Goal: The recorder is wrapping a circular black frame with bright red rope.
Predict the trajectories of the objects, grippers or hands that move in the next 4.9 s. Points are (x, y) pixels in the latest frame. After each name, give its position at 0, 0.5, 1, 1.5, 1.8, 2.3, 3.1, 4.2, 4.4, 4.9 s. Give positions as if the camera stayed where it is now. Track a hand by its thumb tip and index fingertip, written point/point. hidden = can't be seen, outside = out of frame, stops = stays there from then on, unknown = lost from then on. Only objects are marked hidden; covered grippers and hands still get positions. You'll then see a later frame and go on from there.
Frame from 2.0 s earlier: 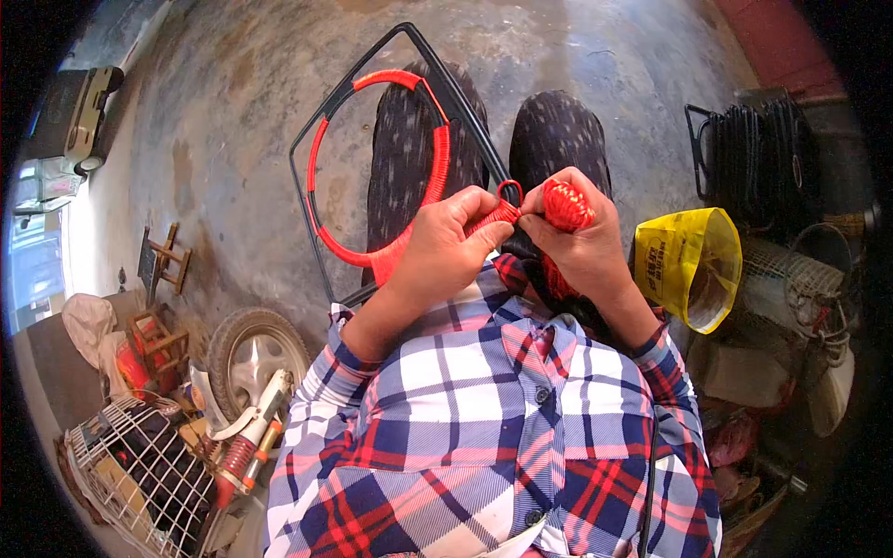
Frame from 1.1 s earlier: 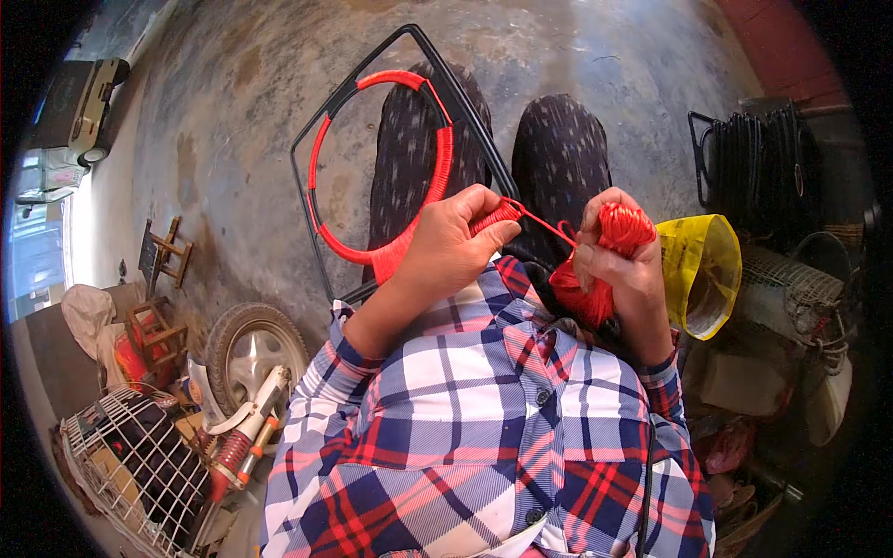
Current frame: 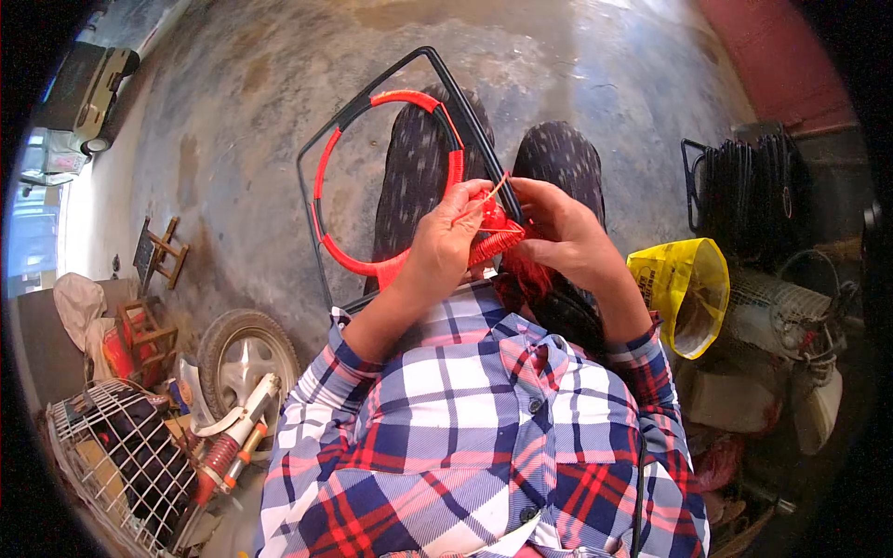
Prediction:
bundle of red rope: (512, 251) (499, 225) (568, 201) (606, 251) (573, 255) (588, 262) (631, 192) (482, 171) (473, 173) (466, 179)
left hand: (475, 203)/(490, 190) (467, 216)/(473, 205) (470, 218)/(472, 217) (518, 255)/(491, 206) (510, 251)/(486, 209) (513, 252)/(486, 217) (496, 230)/(479, 188) (476, 232)/(478, 233) (480, 230)/(486, 228) (485, 226)/(490, 223)
right hand: (518, 238)/(511, 195) (511, 220)/(500, 184) (624, 177)/(608, 159) (601, 226)/(591, 196) (553, 241)/(559, 231) (607, 223)/(603, 233) (628, 193)/(632, 163) (494, 245)/(486, 199) (500, 248)/(499, 205) (515, 234)/(515, 208)

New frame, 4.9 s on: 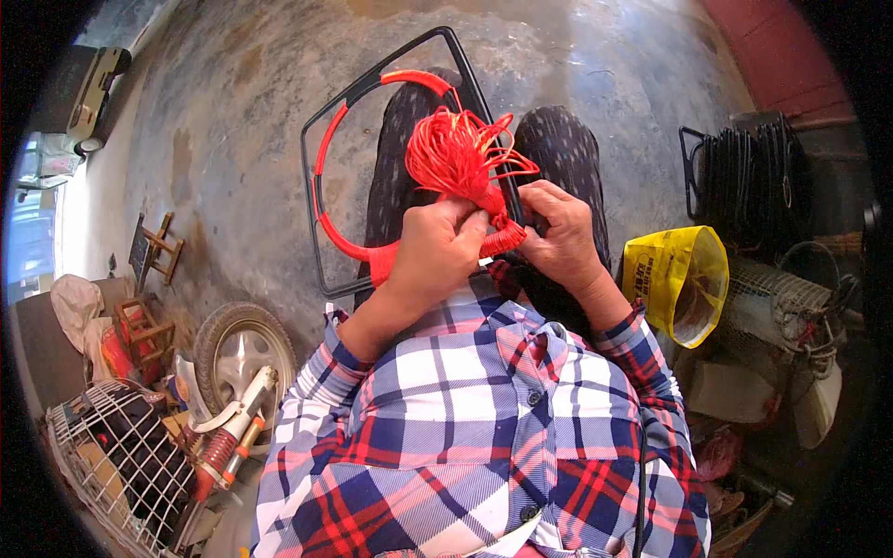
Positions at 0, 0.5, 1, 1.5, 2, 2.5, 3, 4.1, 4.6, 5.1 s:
bundle of red rope: (465, 169) (470, 167) (601, 204) (630, 243) (588, 263) (716, 271) (726, 278) (529, 242) (581, 242) (713, 263)
left hand: (483, 217)/(489, 214) (500, 220)/(493, 214) (514, 246)/(505, 234) (514, 246)/(501, 238) (514, 244)/(497, 237) (511, 239)/(495, 218) (493, 199)/(493, 202) (504, 222)/(479, 203) (486, 213)/(471, 193) (480, 204)/(472, 184)
right hand: (514, 226)/(515, 199) (511, 221)/(509, 188) (657, 184)/(637, 168) (641, 205)/(636, 185) (570, 262)/(575, 236) (734, 245)/(735, 227) (752, 297)/(752, 260) (505, 228)/(494, 188) (582, 231)/(599, 225) (751, 242)/(734, 238)

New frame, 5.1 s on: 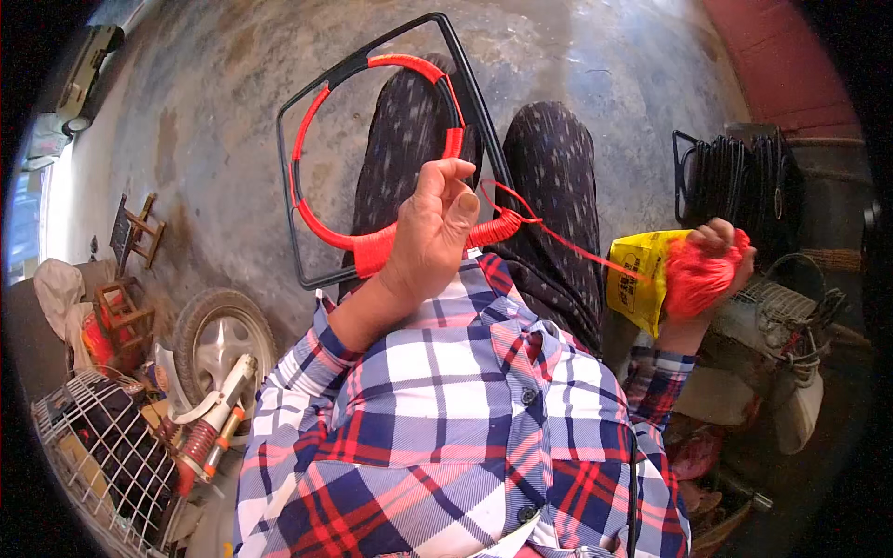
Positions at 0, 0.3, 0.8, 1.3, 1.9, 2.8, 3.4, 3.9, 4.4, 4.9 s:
black metal frame with red-wrapped ring: (386, 159) (387, 157) (387, 156) (401, 153) (411, 142) (402, 149) (394, 153) stops
bundle of red rope: (705, 269) (661, 263) (626, 244) (627, 299) (536, 176) (445, 151) (660, 262) (611, 244) (623, 265) (567, 285)
left hand: (477, 194)/(468, 173) (494, 207)/(482, 179) (506, 243)/(481, 181) (507, 239)/(478, 186) (485, 214)/(468, 158) (460, 212)/(460, 214) (509, 242)/(495, 225) (510, 246)/(489, 233) (510, 245)/(485, 236) (515, 234)/(492, 222)
right hand: (744, 252)/(727, 246) (682, 232)/(670, 222) (616, 213)/(619, 222) (628, 271)/(629, 282) (511, 206)/(507, 192) (484, 226)/(488, 188) (709, 253)/(690, 248) (599, 221)/(601, 208) (607, 254)/(614, 234) (531, 337)/(536, 298)

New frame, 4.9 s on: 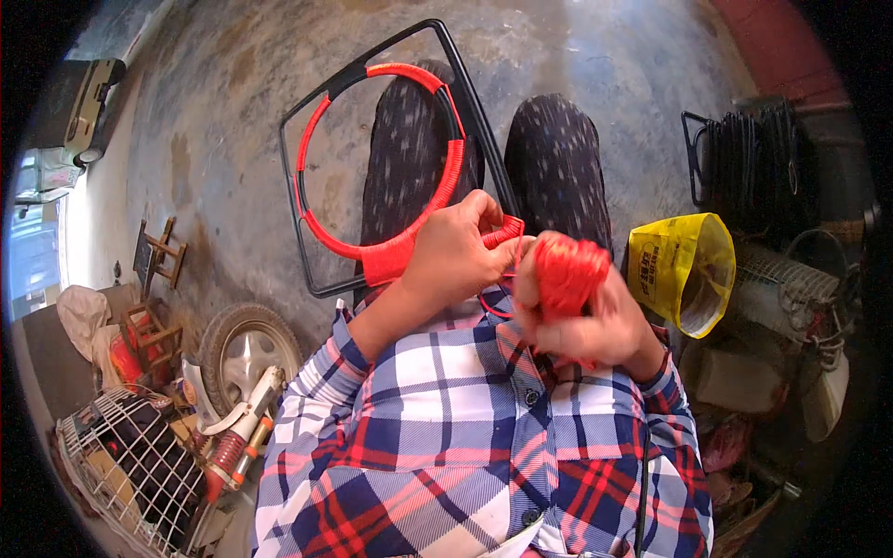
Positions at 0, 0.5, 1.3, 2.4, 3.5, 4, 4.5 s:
bundle of red rope: (568, 282) (549, 214) (495, 215) (576, 231) (637, 230) (508, 170) (468, 158)
left hand: (519, 233)/(495, 222) (478, 217)/(489, 192) (455, 232)/(474, 187) (516, 252)/(488, 183) (516, 251)/(495, 188) (479, 204)/(462, 175) (483, 219)/(474, 224)
right hand: (534, 337)/(536, 297) (560, 224)/(548, 190) (504, 225)/(492, 187) (557, 226)/(548, 200) (629, 211)/(637, 194) (518, 191)/(515, 152) (512, 225)/(506, 191)

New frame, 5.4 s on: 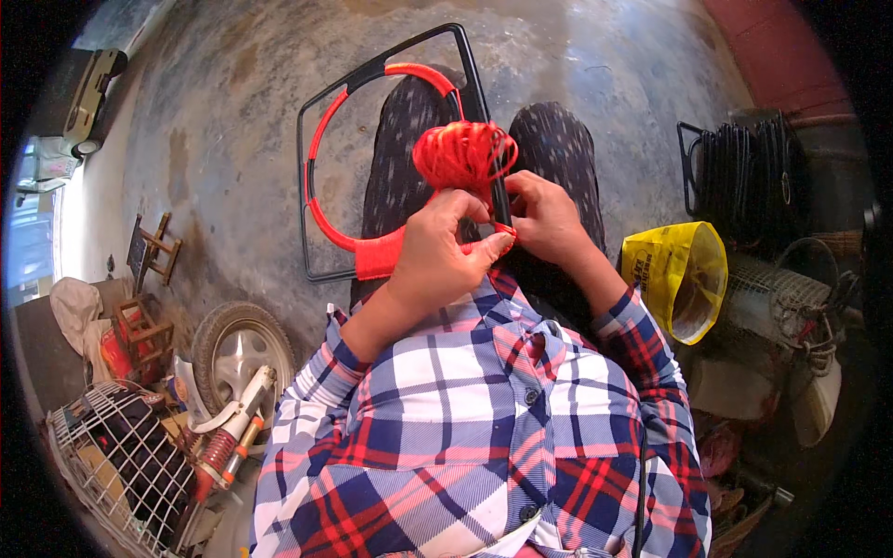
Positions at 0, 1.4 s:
bundle of red rope: (467, 163) (604, 242)
left hand: (507, 238)/(485, 218) (510, 243)/(477, 242)
right hand: (496, 219)/(500, 193) (596, 225)/(600, 210)

